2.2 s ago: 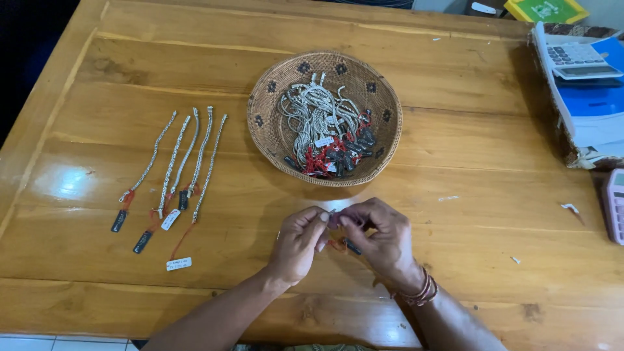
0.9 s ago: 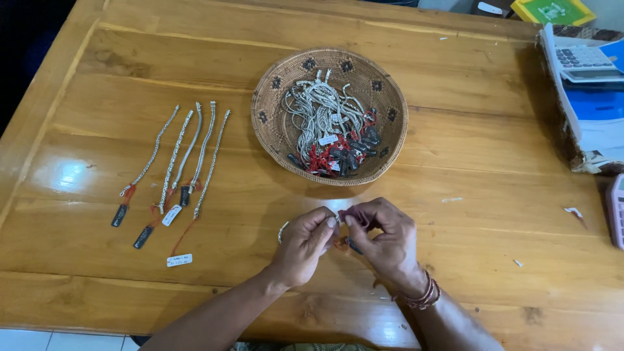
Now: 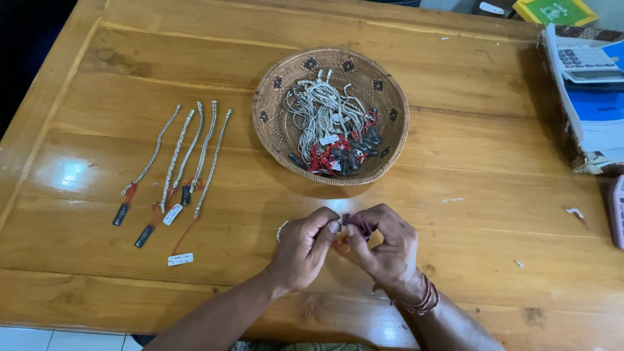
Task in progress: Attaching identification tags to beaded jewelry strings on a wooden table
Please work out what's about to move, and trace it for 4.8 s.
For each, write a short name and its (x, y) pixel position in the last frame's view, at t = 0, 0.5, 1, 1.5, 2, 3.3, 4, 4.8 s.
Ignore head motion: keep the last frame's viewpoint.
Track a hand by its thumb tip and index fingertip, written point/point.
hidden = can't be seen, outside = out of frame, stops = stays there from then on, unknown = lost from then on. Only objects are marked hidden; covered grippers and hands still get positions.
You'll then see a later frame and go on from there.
right hand: (350, 226)/(355, 225) (343, 230)/(347, 222) (348, 226)/(350, 222) (344, 231)/(345, 230) (353, 228)/(358, 221) (359, 230)/(361, 230) (353, 225)/(349, 214) (360, 227)/(349, 216)

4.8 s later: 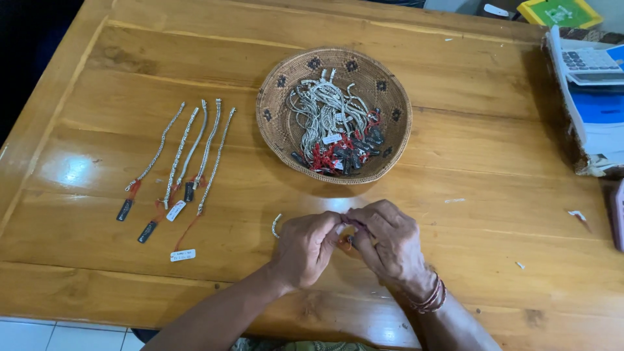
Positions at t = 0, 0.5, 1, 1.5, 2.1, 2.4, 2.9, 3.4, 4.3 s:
purple polishing cloth: (352, 220) (358, 207) (360, 223) (350, 225) (349, 217) (355, 213) (336, 229) (348, 213) (376, 208)
left hand: (342, 226)/(338, 235) (337, 219)/(337, 231) (341, 223)/(340, 239) (340, 222)/(341, 245) (346, 216)/(345, 238) (343, 218)/(347, 234) (330, 223)/(347, 221) (335, 222)/(345, 231) (330, 226)/(351, 214)
right hand: (360, 224)/(349, 213) (360, 214)/(354, 199) (361, 214)/(356, 218) (352, 222)/(351, 222) (359, 214)/(352, 215) (360, 210)/(355, 211) (337, 223)/(335, 215) (348, 215)/(344, 209) (371, 201)/(370, 194)

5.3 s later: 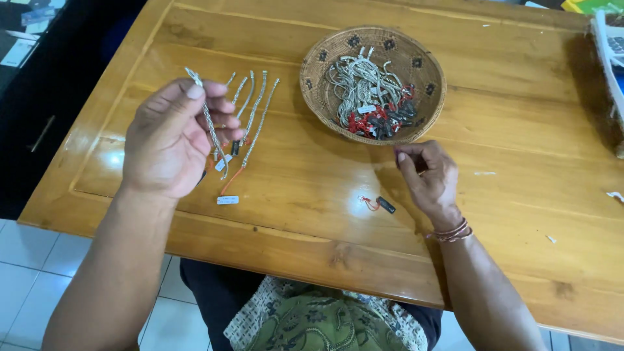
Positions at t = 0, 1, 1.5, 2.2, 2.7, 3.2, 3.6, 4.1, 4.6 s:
purple polishing cloth: (413, 159) (400, 173) (395, 170) stops
silver braided bracelet: (210, 123) (295, 162) (295, 155) (298, 162) (303, 173) stops
black and white tag on red string: (385, 205) (385, 205) (371, 207) (351, 211) (344, 206) (340, 204) stops
left hand: (201, 94)/(218, 93) (296, 132)/(291, 116) (298, 195)/(291, 193) (307, 202)/(310, 196) (322, 204)/(323, 198) (324, 203)/(324, 200) (326, 208)/(329, 190) (325, 203)/(329, 200) (327, 204)/(329, 200)
right hand: (402, 155)/(400, 150) (385, 178)/(385, 171) (351, 201)/(351, 198) (344, 205)/(343, 206) (339, 207)/(337, 206) (337, 207)/(336, 206) (333, 207)/(333, 207) (333, 202)/(335, 195) (337, 203)/(336, 201)

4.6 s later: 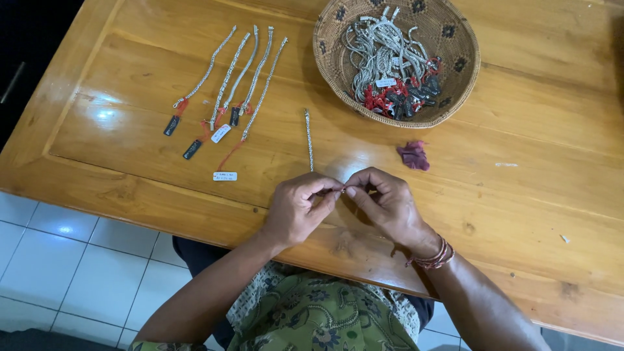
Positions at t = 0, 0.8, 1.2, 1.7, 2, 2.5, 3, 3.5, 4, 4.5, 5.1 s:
silver braided bracelet: (310, 158) (310, 163) (310, 162) (310, 162) (312, 166) (311, 167) (317, 172) (284, 101) (276, 68) (276, 68) (277, 78)
black and white tag on red string: (352, 190) hidden hidden (346, 189) hidden hidden hidden (306, 168) stops
left hand: (338, 192)/(341, 187) (343, 195)/(344, 192) (340, 187)/(342, 182) (334, 178)/(341, 179) (345, 185)/(350, 185) (336, 197)/(341, 194) (319, 174)/(311, 144) (281, 87)/(294, 65) (227, 194)/(215, 187) unknown
right hand: (348, 190)/(346, 188) (347, 191)/(350, 189) (345, 190)/(348, 191) (349, 190)/(351, 188) (349, 193)/(352, 191) (345, 197)/(343, 183) (323, 227)/(322, 222) (317, 231)/(311, 219) (318, 223)/(311, 212) (365, 187)/(358, 176) (409, 159)/(414, 140)

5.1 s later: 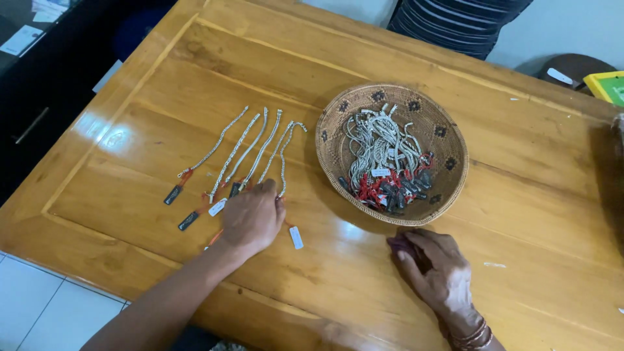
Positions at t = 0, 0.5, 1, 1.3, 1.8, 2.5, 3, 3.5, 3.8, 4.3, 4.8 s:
purple polishing cloth: (402, 246) (401, 241) (403, 242) (402, 241) (404, 243) (425, 253) hidden hidden hidden hidden hidden
silver braided bracelet: (283, 154) (279, 167) (270, 178) stops
black and white tag on red string: (295, 237) (288, 236) (285, 248) stops
smooth silver bracelet with white tag: hidden hidden hidden hidden (393, 154) (440, 126) (397, 267) (378, 225) (370, 261) (364, 281) (364, 281)
thin silver bracelet with black tag: (218, 142) (218, 142) (218, 142) (218, 142) (218, 142) (218, 142) (218, 142) (218, 142) (218, 142) (218, 142) (204, 177)
left hand: (281, 198)/(269, 199) (259, 213)/(248, 212) (370, 217)/(356, 196) (377, 178)/(367, 177) (395, 149)/(389, 156) (453, 90)/(441, 108) (391, 263)/(385, 265) (367, 214)/(365, 214) (347, 251)/(347, 246) (204, 219)/(187, 192) (225, 168)/(230, 142)
right hand: (401, 252)/(408, 233) (401, 248)/(400, 235) (404, 247)/(402, 238) (406, 245)/(402, 237) (410, 246)/(404, 239) (442, 251)/(435, 247) (409, 288)/(399, 286) (408, 246)/(406, 232) (408, 274)/(407, 269) stops

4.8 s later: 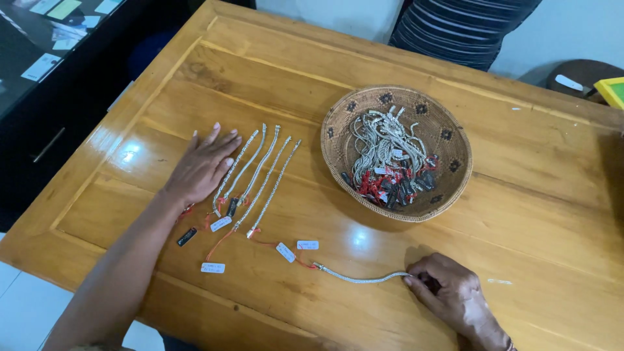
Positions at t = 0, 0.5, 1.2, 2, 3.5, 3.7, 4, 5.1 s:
thin silver bracelet with black tag: (211, 163) (214, 160) (226, 152) stops
curved silver bracelet with white tag: (250, 162) (250, 162) (250, 162) (237, 162) (251, 150) stops
silver chain bracelet with black tag: (264, 162) (264, 162) (264, 162) (264, 162) (248, 159) (253, 149) stops
thin silver bracelet with white tag: (265, 182) (265, 182) (265, 182) (265, 182) (255, 186) (249, 187) stops
left hand: (232, 160)/(239, 137) (245, 156)/(253, 129) (218, 189)/(229, 160) (244, 164)/(257, 139) (265, 210)/(277, 177) (258, 206)/(270, 175) (272, 182)/(283, 155) (287, 180)/(285, 148)

